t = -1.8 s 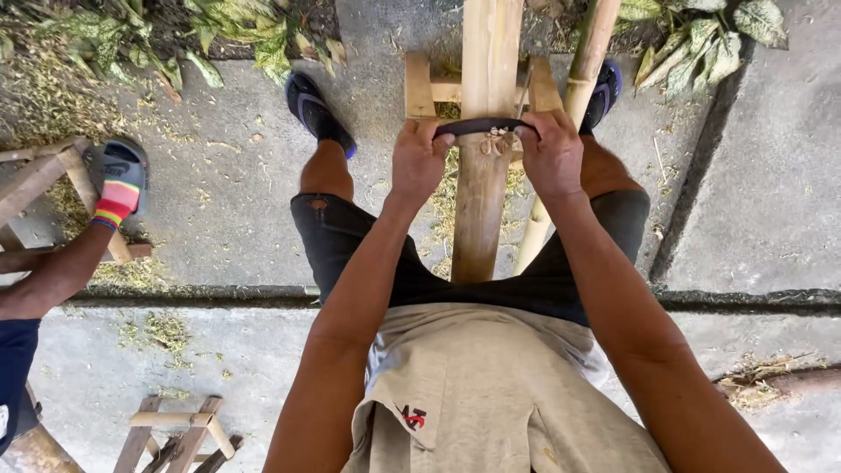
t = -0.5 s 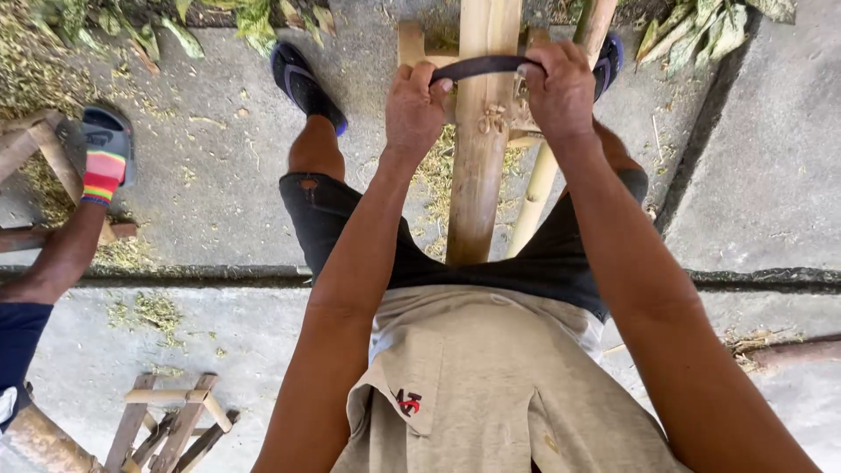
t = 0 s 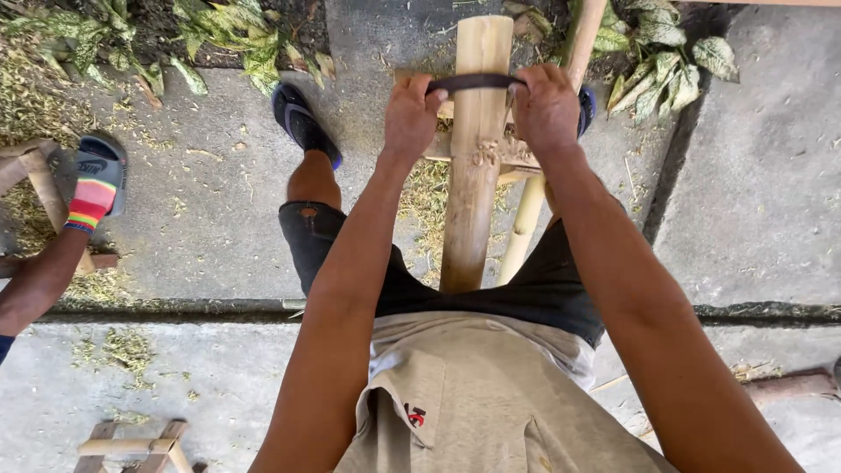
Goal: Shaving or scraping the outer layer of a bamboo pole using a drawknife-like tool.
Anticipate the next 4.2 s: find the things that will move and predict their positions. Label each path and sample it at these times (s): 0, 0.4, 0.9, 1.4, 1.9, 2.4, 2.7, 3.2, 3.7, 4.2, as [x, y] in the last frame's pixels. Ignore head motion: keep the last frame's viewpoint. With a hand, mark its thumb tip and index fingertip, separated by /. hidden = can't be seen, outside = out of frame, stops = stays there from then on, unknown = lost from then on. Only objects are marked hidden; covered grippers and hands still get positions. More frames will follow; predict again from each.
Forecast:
curved dark knife: [473, 80] [451, 21] [477, 67] [492, 36] [490, 109] [455, 40] [463, 105] [449, 90] [448, 129] [447, 123]
left hand: [442, 92]/[433, 90] [447, 25]/[443, 2] [447, 81]/[442, 80] [458, 57]/[452, 49] [454, 114]/[449, 114] [439, 47]/[435, 33] [433, 120]/[425, 114] [425, 124]/[420, 124] [427, 152]/[419, 150] [426, 150]/[418, 148]

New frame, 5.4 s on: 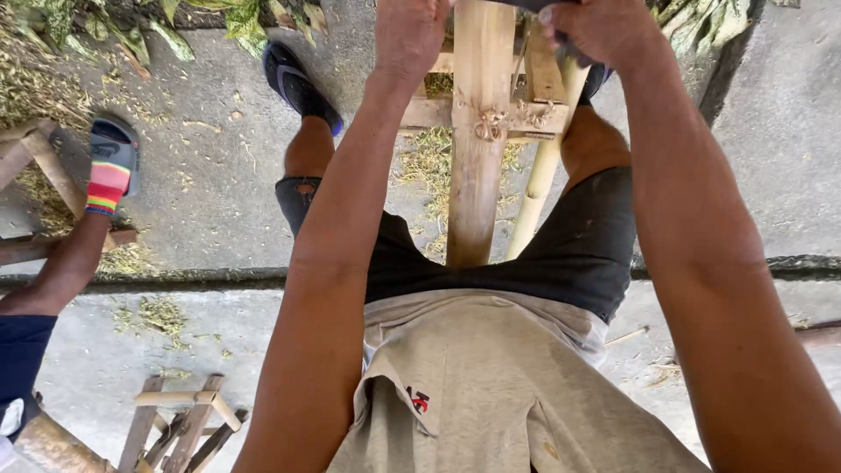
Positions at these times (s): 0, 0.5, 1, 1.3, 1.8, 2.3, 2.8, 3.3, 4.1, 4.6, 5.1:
curved dark knife: [523, 4] [485, 29] [493, 104] [496, 100] [495, 54] [497, 11] [492, 95] [492, 121] [486, 124] [531, 98] [490, 79]
left hand: outside/[445, 4] [454, 33]/[448, 38] [454, 114]/[449, 120] [455, 119]/[449, 120] [445, 50]/[444, 69] [448, 21]/[443, 31] [453, 105]/[447, 114] [447, 111]/[447, 126] [449, 126]/[444, 131] [508, 200]/[494, 137] [461, 120]/[449, 123]
right hand: [544, 17]/[542, 24] [553, 39]/[546, 27] [531, 109]/[528, 108] [531, 104]/[528, 93] [539, 58]/[536, 48] [541, 25]/[540, 12] [529, 109]/[527, 101] [532, 130]/[531, 114] [525, 128]/[526, 116] [518, 133]/[508, 133] [575, 202]/[593, 179]

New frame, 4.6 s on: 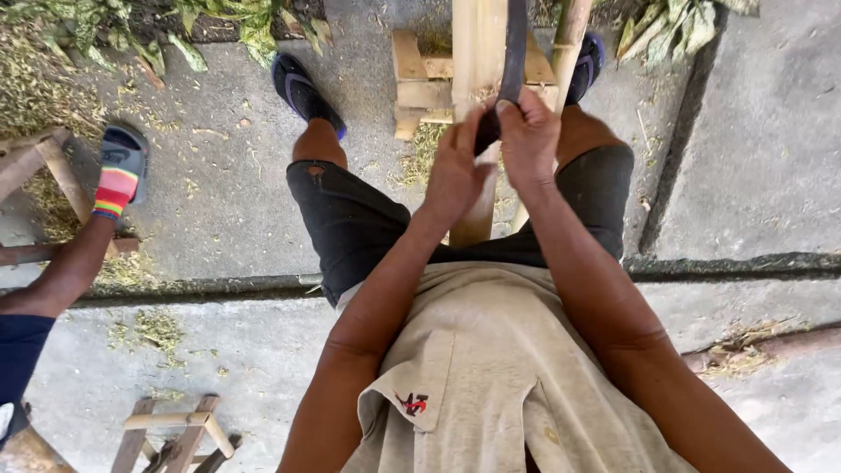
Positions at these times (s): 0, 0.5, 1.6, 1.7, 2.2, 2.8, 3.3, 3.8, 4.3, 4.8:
curved dark knife: [513, 72] [475, 62] [474, 59] [497, 92] [488, 90] [473, 69] [492, 90] [491, 87] [482, 88] [467, 77]
left hand: [494, 175]/[479, 111] [448, 101]/[438, 106] [450, 94]/[444, 95] [451, 99]/[446, 98] [447, 99]/[441, 106] [442, 100]/[439, 107] [453, 106]/[443, 106] [453, 100]/[448, 106] [451, 112]/[446, 118] [441, 111]/[439, 114]
right hand: [501, 106]/[492, 106] [559, 175]/[575, 152] [600, 182]/[633, 167] [599, 179]/[634, 166] [598, 178]/[631, 164] [597, 181]/[628, 166] [596, 180]/[628, 165] [595, 180]/[626, 167] [591, 180]/[619, 165] [588, 180]/[617, 167]

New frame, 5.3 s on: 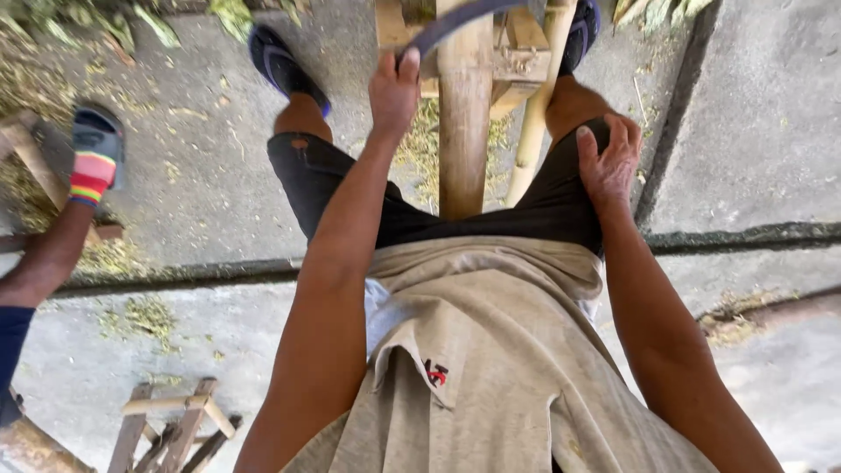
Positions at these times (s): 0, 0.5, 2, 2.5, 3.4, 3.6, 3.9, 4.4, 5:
curved dark knife: [455, 18] [471, 65] [459, 26] [469, 67] [473, 105] [475, 100] [475, 94] [466, 30] [461, 1]
thick bamboo pole: [465, 71] [465, 71] [465, 71] [465, 71] [465, 71] [465, 71] [465, 71] [465, 71] [466, 9]
left hand: [414, 57]/[413, 69] [427, 77]/[425, 83] [438, 46]/[428, 51] [442, 91]/[426, 93] [448, 134]/[435, 130] [448, 132]/[435, 130] [448, 119]/[437, 116] [441, 64]/[429, 74] [423, 23]/[417, 31]
right hand: [583, 134]/[611, 121] [581, 128]/[608, 117] [532, 14]/[534, 21] [513, 68]/[513, 64] [508, 107]/[514, 92] [506, 110]/[515, 87] [514, 99]/[520, 79] [508, 19]/[510, 6] [446, 116]/[465, 107]

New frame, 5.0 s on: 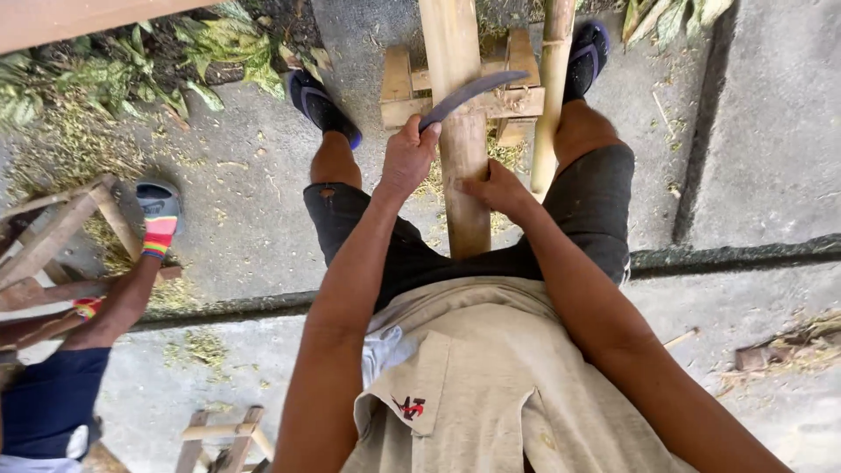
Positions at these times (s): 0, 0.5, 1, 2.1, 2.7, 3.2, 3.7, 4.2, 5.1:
curved dark knife: [463, 95] [466, 94] [460, 83] [474, 139] [470, 162] [470, 140] [459, 148] [460, 141] [466, 140]
thick bamboo pole: [460, 116] [458, 134] [459, 136] [462, 120] [463, 118] [455, 125] [440, 127] stops
left hand: [428, 117]/[425, 122] [435, 107]/[426, 98] [438, 118]/[431, 114] [433, 144]/[434, 135] [417, 132]/[418, 132] [414, 133]/[417, 128] [415, 153]/[383, 126] [430, 129]/[420, 137] [436, 125]/[425, 126]
right hand: [457, 192]/[478, 177] [444, 199]/[494, 168] [447, 202]/[490, 174] [453, 244]/[498, 215] [453, 246]/[496, 216] [472, 220]/[489, 208] [508, 114]/[506, 119] [506, 115]/[502, 121] [514, 116]/[510, 122]

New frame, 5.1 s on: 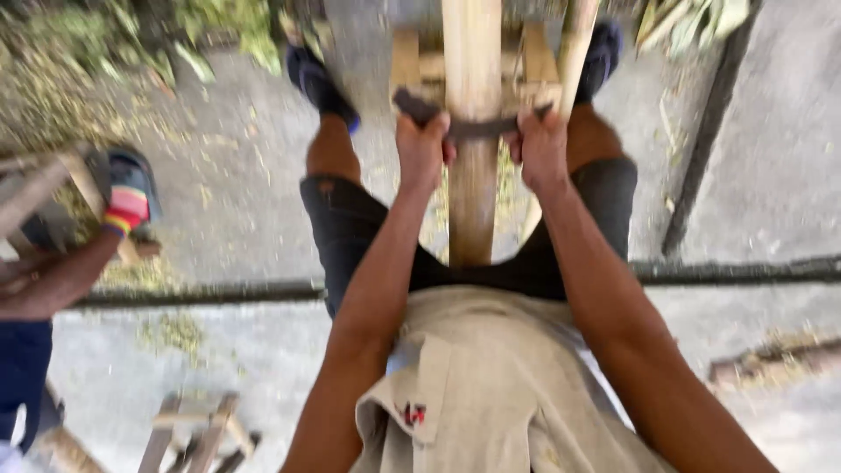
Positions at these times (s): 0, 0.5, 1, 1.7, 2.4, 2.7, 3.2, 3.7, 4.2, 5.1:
curved dark knife: [473, 129] [469, 110] [471, 97] [468, 120] [469, 149] [469, 142] [473, 142] [474, 139] stops
left hand: [445, 111]/[432, 111] [445, 105]/[429, 97] [444, 107]/[436, 107] [438, 110]/[428, 114] [436, 118]/[430, 119] [439, 117]/[435, 116] [443, 114]/[435, 107] [448, 136]/[434, 127] [448, 124]/[438, 121] [446, 127]/[439, 124]
right hand: [524, 108]/[519, 114] [524, 103]/[521, 104] [521, 106]/[518, 117] [521, 94]/[520, 102] [520, 119]/[520, 110] [522, 116]/[524, 118] [526, 111]/[524, 118] [523, 128]/[521, 122] [527, 112]/[526, 107] [526, 121]/[526, 106]

